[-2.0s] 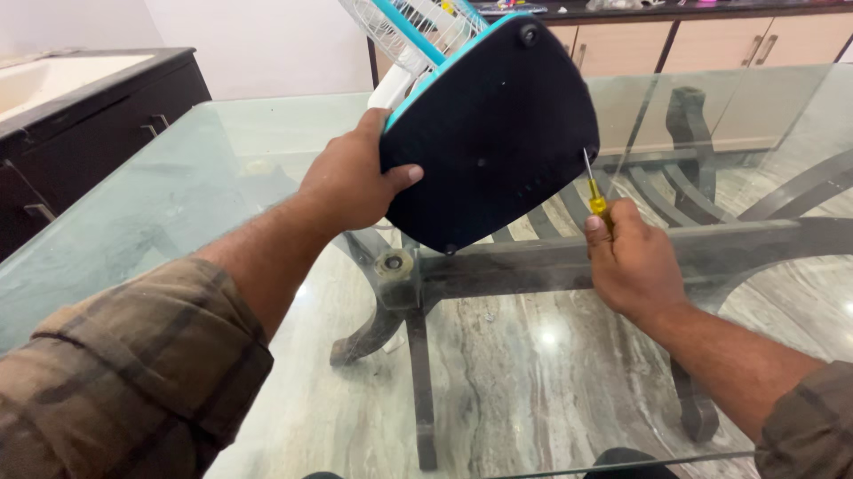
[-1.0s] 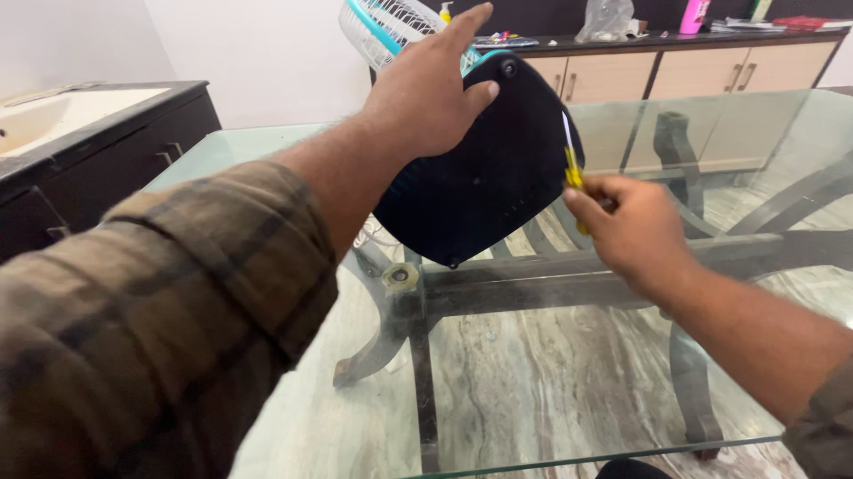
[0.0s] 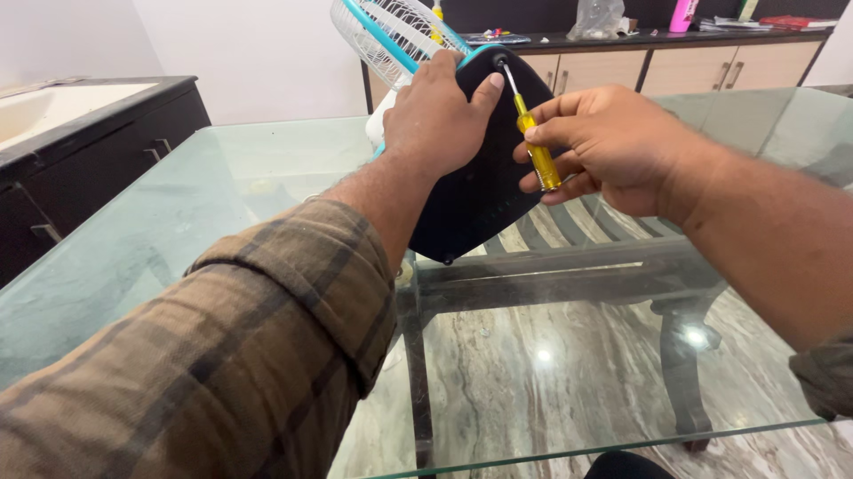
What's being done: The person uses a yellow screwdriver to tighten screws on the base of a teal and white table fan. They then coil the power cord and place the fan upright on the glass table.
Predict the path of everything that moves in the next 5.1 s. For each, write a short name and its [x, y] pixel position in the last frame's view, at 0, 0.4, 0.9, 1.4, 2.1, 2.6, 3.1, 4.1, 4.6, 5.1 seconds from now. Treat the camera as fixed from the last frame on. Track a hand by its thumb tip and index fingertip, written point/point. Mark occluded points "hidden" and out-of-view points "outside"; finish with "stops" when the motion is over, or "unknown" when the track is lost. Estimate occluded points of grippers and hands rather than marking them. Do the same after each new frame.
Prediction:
yellow screwdriver: [530, 130] [526, 116] [532, 97] [534, 99] [536, 102] [526, 120] [523, 112] [545, 96] [550, 101] [549, 90]
left hand: [494, 77]/[452, 56] [495, 86]/[455, 55] [484, 130]/[454, 52] [484, 128]/[452, 49] [507, 63]/[496, 64] [521, 64]/[512, 88] [518, 60]/[501, 88] [503, 71]/[490, 93] [527, 63]/[529, 78] [519, 65]/[535, 77]
right hand: [531, 128]/[521, 132] [534, 97]/[515, 118] [551, 82]/[510, 102] [554, 86]/[525, 105] [537, 96]/[533, 116] [521, 106]/[513, 128] [548, 109]/[513, 123] [529, 97]/[543, 104] [545, 78]/[546, 105] [570, 74]/[542, 101]

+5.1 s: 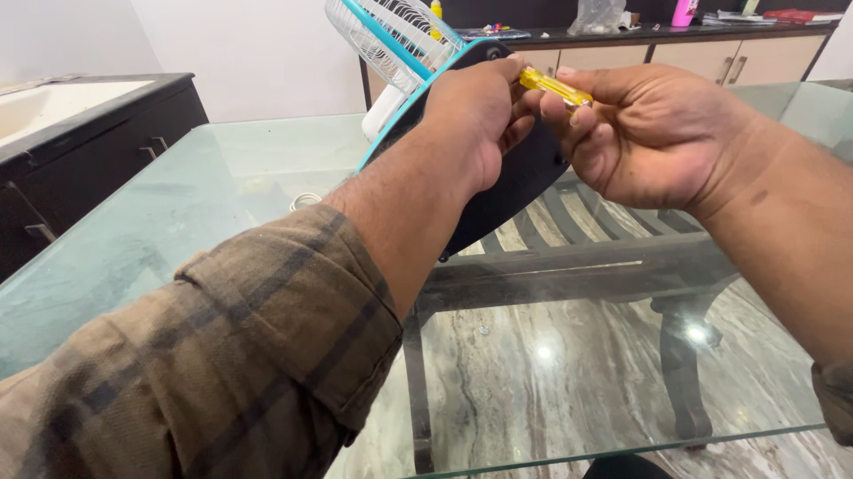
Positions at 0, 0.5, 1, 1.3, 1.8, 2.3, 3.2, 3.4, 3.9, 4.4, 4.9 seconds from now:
yellow screwdriver: [544, 84] [543, 79] [534, 99] [535, 105] [538, 92] [531, 100] [480, 214] [467, 266] [469, 291] stops
left hand: [514, 58]/[530, 70] [514, 53]/[524, 76] [513, 63]/[516, 81] [517, 64]/[517, 85] [509, 61]/[519, 75] [513, 65]/[519, 90] [486, 204]/[494, 227] [471, 247]/[479, 264] [466, 270]/[467, 289] [464, 271]/[468, 285] [463, 267]/[468, 278]
right hand: [564, 67]/[536, 95] [552, 55]/[552, 87] [532, 77]/[541, 104] [528, 88]/[535, 115] [568, 72]/[526, 119] [557, 97]/[532, 119] [484, 235]/[477, 262] [476, 270]/[465, 296] [473, 279]/[462, 310] [478, 281]/[461, 306] [474, 278]/[457, 303]

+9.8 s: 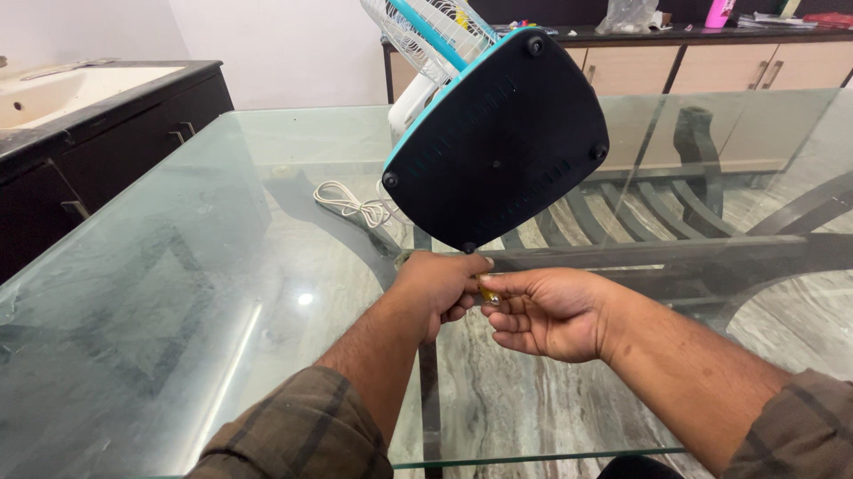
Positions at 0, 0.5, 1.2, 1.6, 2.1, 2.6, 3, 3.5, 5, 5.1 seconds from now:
right hand: [488, 276]/[480, 295] [495, 278]/[478, 296] [491, 284]/[471, 304] [498, 283]/[475, 303] [484, 278]/[473, 304] [488, 284]/[472, 306] [494, 281]/[472, 303] [478, 290]/[469, 311] stops

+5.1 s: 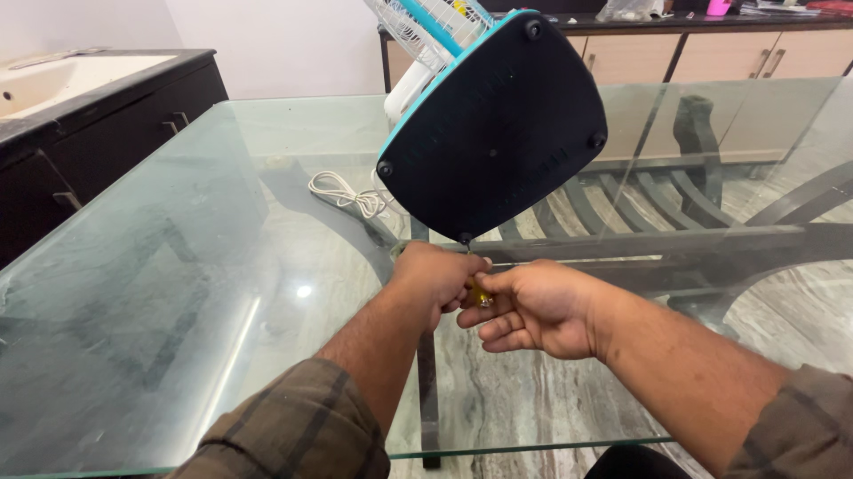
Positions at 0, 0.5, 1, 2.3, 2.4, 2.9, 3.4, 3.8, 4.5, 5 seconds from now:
yellow screwdriver: [477, 283] [521, 266] [613, 229] [600, 207] [603, 204] [600, 196] [597, 202] [575, 216] [532, 112] [533, 102]
left hand: [486, 260]/[478, 276] [466, 230]/[466, 268] [508, 237]/[504, 256] [601, 193]/[602, 219] [607, 190]/[606, 216] [598, 173]/[613, 194] [602, 176]/[606, 208] [579, 216]/[575, 242] [533, 93]/[543, 131] [542, 76]/[533, 116]
right hand: [484, 274]/[465, 302] [534, 266]/[515, 290] [622, 243]/[592, 252] [610, 210]/[589, 234] [616, 207]/[594, 230] [616, 189]/[598, 217] [613, 201]/[596, 220] [565, 239]/[544, 258] [549, 110]/[522, 149] [555, 96]/[521, 125]

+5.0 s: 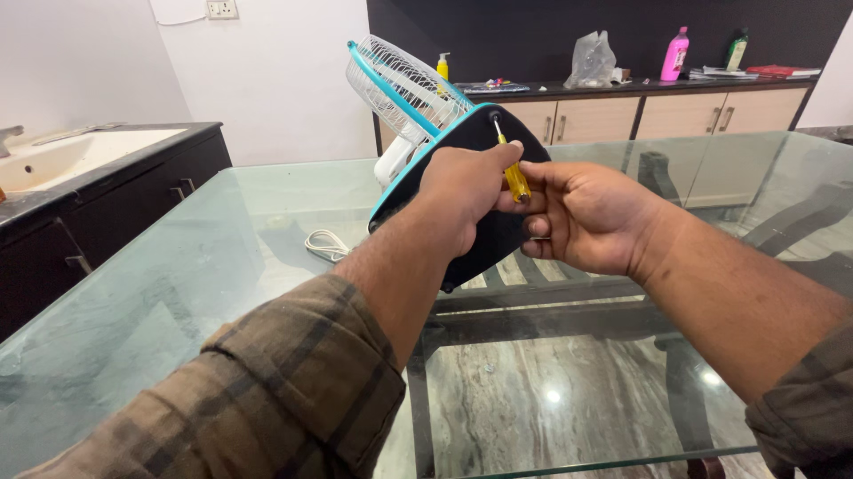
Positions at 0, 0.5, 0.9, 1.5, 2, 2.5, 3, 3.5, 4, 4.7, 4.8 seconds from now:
yellow screwdriver: [510, 165] [505, 164] [508, 167] [514, 156] [518, 147] [456, 261] [412, 280] [412, 277] [411, 279] [383, 269] [383, 275]
left hand: [516, 144]/[512, 175] [516, 145]/[510, 171] [520, 142]/[515, 174] [506, 131]/[514, 155] [517, 117]/[518, 137] [458, 247]/[465, 268] [412, 264]/[418, 271] [412, 257]/[419, 266] [410, 259]/[421, 266] [386, 241]/[392, 250] [388, 242]/[391, 251]
right hand: [528, 159]/[501, 185] [515, 160]/[499, 184] [517, 162]/[503, 187] [527, 141]/[507, 169] [535, 138]/[515, 149] [467, 263]/[448, 287] [420, 286]/[407, 306] [419, 281]/[407, 306] [420, 282]/[430, 300] [522, 165]/[513, 140] [525, 166]/[514, 147]

